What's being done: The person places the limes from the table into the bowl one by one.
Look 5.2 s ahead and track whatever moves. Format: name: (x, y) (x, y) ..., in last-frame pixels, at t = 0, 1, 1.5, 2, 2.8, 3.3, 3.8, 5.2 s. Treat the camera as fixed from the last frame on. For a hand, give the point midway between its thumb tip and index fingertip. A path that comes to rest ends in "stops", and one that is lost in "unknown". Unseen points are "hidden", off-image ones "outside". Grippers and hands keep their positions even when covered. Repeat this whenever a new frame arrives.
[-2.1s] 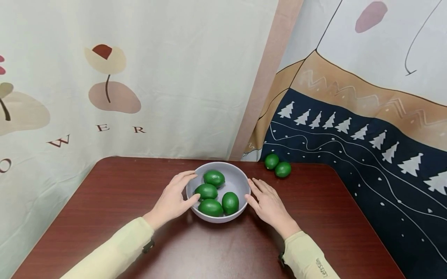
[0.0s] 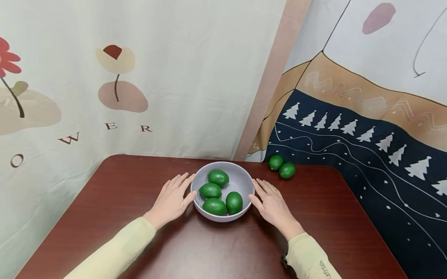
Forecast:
right hand: (245, 189) (262, 190) (275, 184) (283, 176) (282, 169) (283, 168) (282, 167) (280, 172)

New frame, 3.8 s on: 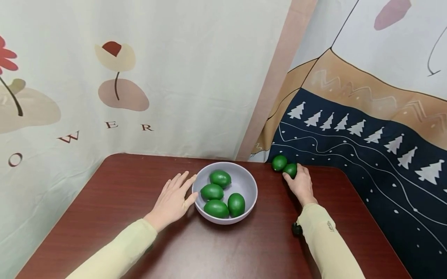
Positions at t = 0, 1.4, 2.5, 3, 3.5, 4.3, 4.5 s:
green lime: (291, 170) (289, 172) (287, 180) (286, 181) (285, 180) (283, 179) (281, 178)
right hand: (286, 168) (283, 173) (280, 180) (279, 180) (278, 179) (276, 178) (274, 177)

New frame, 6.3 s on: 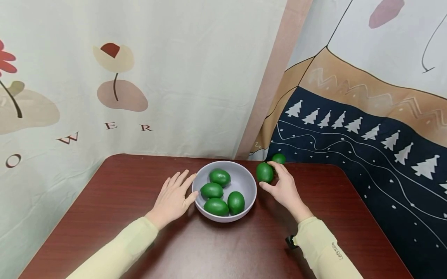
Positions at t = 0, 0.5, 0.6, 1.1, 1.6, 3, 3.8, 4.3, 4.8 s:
green lime: (265, 173) (262, 173) (260, 174) (256, 175) (252, 176) (243, 179) (239, 180) stops
right hand: (258, 173) (254, 173) (254, 174) (249, 174) (245, 176) (235, 179) (231, 180) stops

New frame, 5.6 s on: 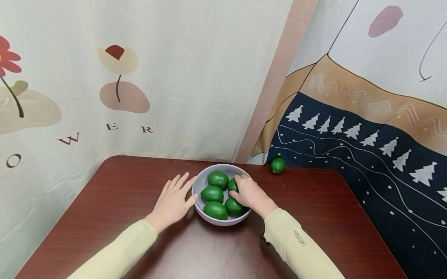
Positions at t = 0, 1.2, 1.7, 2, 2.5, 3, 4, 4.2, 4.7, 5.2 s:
right hand: (226, 186) (230, 182) (237, 177) (241, 175) (251, 174) (260, 172) (272, 168) (273, 167) stops

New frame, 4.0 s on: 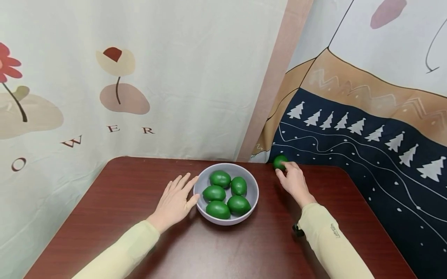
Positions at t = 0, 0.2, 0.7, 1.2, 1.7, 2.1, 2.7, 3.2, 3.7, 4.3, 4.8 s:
green lime: (280, 163) (280, 163) (280, 163) (280, 163) (280, 163) (278, 164) (277, 166) (276, 171) (275, 176) (274, 180) (274, 186)
right hand: (274, 166) (275, 165) (276, 163) (275, 162) (273, 163) (271, 163) (270, 166) (268, 171) (268, 175) (267, 180) (266, 185)

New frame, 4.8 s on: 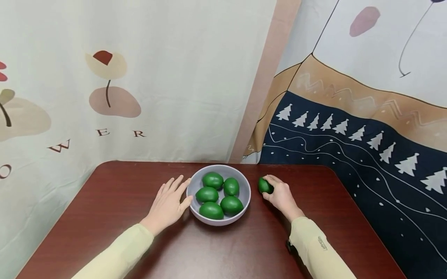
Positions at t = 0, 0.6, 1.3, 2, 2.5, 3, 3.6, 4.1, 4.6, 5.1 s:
green lime: (265, 185) (265, 191) (264, 193) (264, 187) (262, 183) (259, 180) (252, 180) (243, 182) (234, 186) (230, 189)
right hand: (258, 185) (257, 191) (256, 193) (257, 187) (256, 181) (254, 178) (245, 178) (236, 179) (229, 183) (221, 188)

